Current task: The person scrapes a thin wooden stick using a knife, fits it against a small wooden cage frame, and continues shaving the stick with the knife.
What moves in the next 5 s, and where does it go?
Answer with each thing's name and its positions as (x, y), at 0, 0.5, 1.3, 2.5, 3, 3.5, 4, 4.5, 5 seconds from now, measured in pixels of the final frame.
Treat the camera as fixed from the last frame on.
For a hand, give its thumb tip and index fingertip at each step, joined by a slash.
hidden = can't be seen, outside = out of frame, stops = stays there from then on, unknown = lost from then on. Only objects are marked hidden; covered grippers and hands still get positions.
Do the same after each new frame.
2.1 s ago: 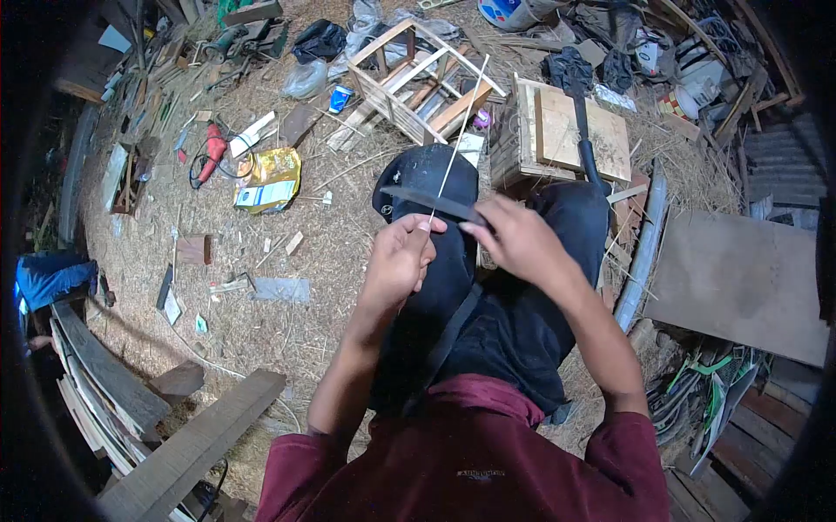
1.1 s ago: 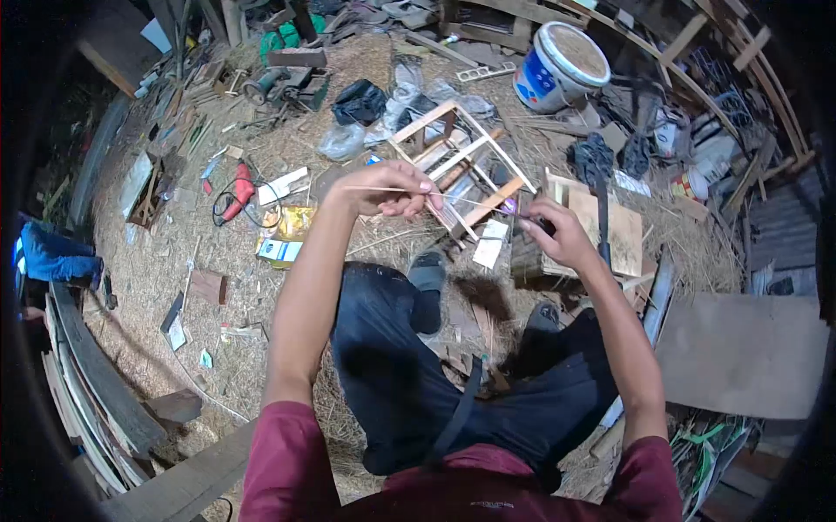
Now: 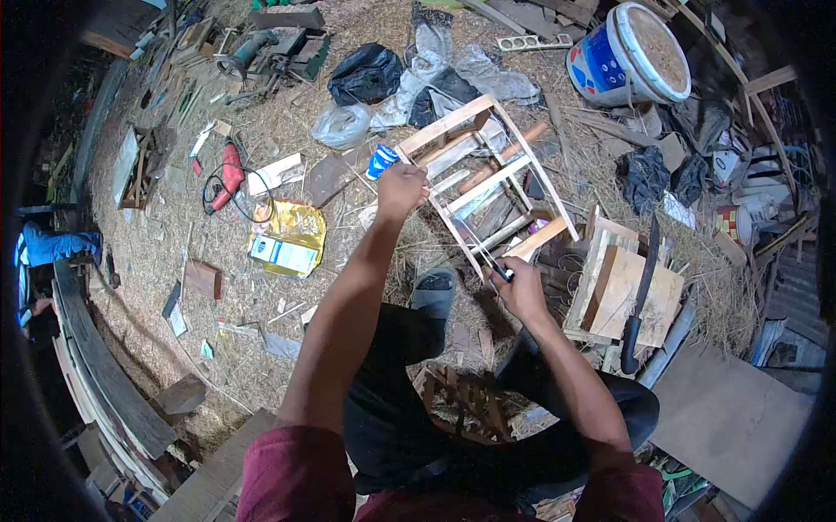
right hand: (491, 270)/(498, 266) (494, 275)/(501, 269) (498, 270)/(505, 271) (490, 277)/(493, 279) (486, 280)/(488, 280) stops

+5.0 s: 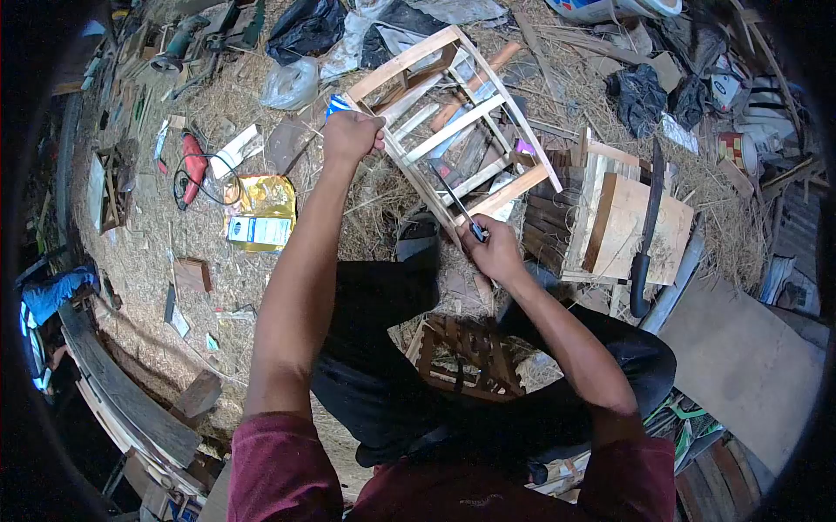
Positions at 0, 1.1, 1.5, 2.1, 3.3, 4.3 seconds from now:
thin wooden stick: (414, 176) (413, 172) (413, 172) (412, 172) (411, 171) (484, 119)
small black-handled knife: (462, 209) (464, 209) (464, 209) (464, 208) (465, 206) (530, 165)
left hand: (383, 120)/(378, 133) (382, 120)/(378, 133) (382, 119)/(377, 132) (382, 120)/(379, 132) (383, 119)/(377, 134) (453, 90)/(452, 95)
right hand: (464, 231)/(468, 231) (464, 227)/(468, 231) (463, 226)/(468, 231) (463, 227)/(467, 230) (461, 227)/(468, 231) (525, 178)/(530, 187)

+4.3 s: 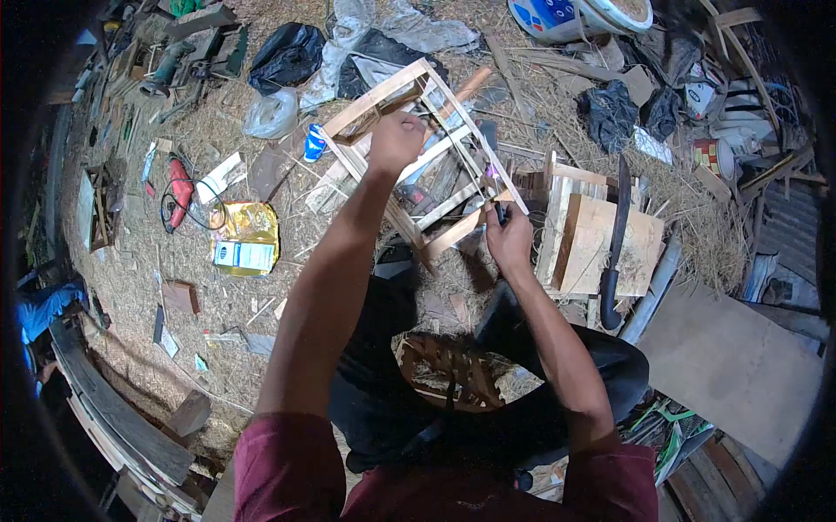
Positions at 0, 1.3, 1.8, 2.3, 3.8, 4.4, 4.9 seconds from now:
thin wooden stick: (451, 150) (463, 142) (466, 146) (468, 147) (556, 322) (578, 284) (572, 273)
small black-handled knife: (495, 192) (503, 183) (506, 187) (508, 189) (577, 326) (581, 305) (594, 302)
left hand: (421, 124)/(421, 128) (444, 112)/(444, 115) (445, 113)/(444, 115) (444, 113)/(444, 115) (531, 328)/(538, 320) (566, 282)/(566, 277) (549, 274)/(547, 268)
right hand: (490, 205)/(496, 213) (505, 202)/(510, 206) (505, 205)/(510, 208) (505, 204)/(509, 208) (563, 335)/(571, 318) (573, 323)/(572, 321) (582, 318)/(580, 318)

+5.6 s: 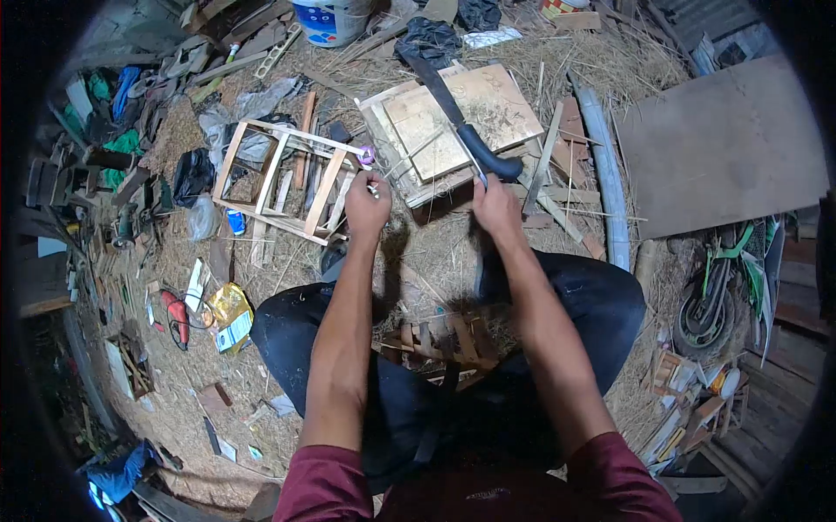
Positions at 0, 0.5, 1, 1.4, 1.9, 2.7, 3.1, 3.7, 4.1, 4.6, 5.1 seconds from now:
thin wooden stick: (402, 161) (383, 171) (400, 144) (385, 186) (380, 186) (375, 188) (370, 190) (372, 191) (371, 192) (369, 192) (366, 123)
small black-handled knife: (474, 162) (476, 151) (432, 183) (427, 176) (424, 171) (422, 168) (417, 159) (421, 168) (418, 161) (419, 160) (426, 83)
left hand: (381, 178)/(377, 176) (382, 170)/(379, 167) (416, 171)/(411, 168) (418, 174)/(416, 171) (415, 172)/(412, 169) (414, 174)/(410, 172) (409, 171)/(405, 173) (407, 182)/(400, 180) (405, 182)/(403, 181) (402, 180)/(404, 179) (338, 149)/(339, 141)
right hand: (477, 180)/(486, 186) (473, 179)/(478, 178) (436, 206)/(445, 208) (431, 205)/(440, 206) (429, 196)/(438, 197) (430, 198)/(437, 196) (423, 185)/(430, 185) (425, 196)/(433, 196) (423, 186)/(431, 186) (424, 190)/(432, 189) (428, 122)/(442, 93)

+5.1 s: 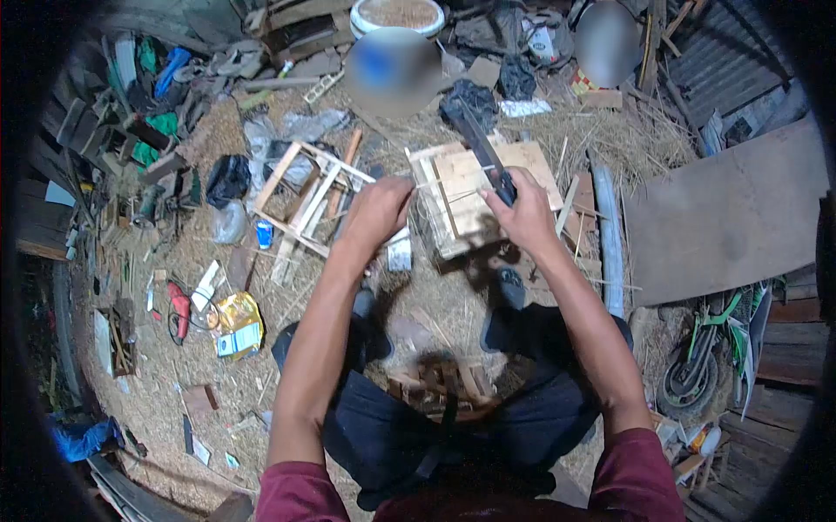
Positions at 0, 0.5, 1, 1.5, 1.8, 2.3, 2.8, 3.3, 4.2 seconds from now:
thin wooden stick: (438, 181) (489, 175) (483, 179) (461, 179) (491, 180) (506, 287) (512, 335) (516, 346) (513, 353)
small black-handled knife: (491, 159) (514, 137) (499, 163) (498, 134) (554, 117) (546, 266) (524, 309) (529, 319) (524, 323)
left hand: (409, 198)/(410, 191) (449, 194)/(449, 186) (431, 179)/(428, 177) (455, 185)/(446, 151) (468, 198)/(474, 184) (510, 276)/(514, 280) (511, 335)/(512, 337) (514, 345)/(517, 349) (511, 352)/(516, 357)
right hand: (488, 192)/(501, 170) (499, 182)/(517, 153) (483, 183)/(498, 179) (475, 174)/(477, 171) (527, 147)/(524, 157) (561, 291)/(558, 258) (552, 346)/(541, 315) (555, 355)/(550, 326) (556, 357)/(545, 328)

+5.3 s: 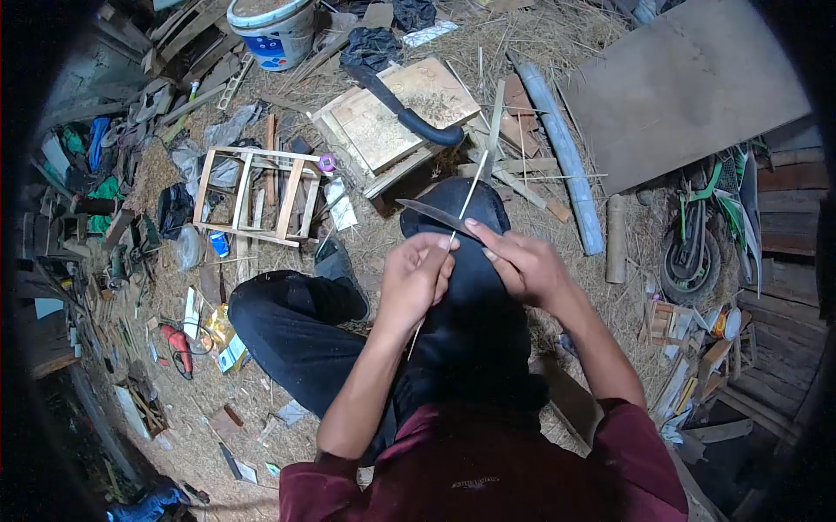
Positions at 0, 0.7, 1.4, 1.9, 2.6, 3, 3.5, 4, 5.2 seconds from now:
thin wooden stick: (448, 251) (448, 299) (450, 256) (447, 311) (460, 259) (454, 304) (460, 269) (450, 320) (476, 262)
small black-handled knife: (451, 222) (460, 219) (450, 236) (468, 212) (461, 226) (468, 221) (465, 227) (483, 205) (474, 223)
left hand: (447, 239)/(456, 247) (448, 301)/(450, 306) (452, 243)/(459, 253) (445, 307)/(452, 319) (463, 248)/(470, 265) (449, 301)/(461, 316) (462, 255)/(475, 272) (450, 319)/(455, 337) (482, 253)/(488, 270)
right hand: (493, 256)/(473, 224) (506, 261)/(479, 229) (495, 268)/(466, 238) (509, 254)/(490, 217) (508, 262)/(480, 229) (511, 256)/(487, 225) (509, 264)/(494, 224) (515, 249)/(501, 210) (520, 264)/(496, 230)

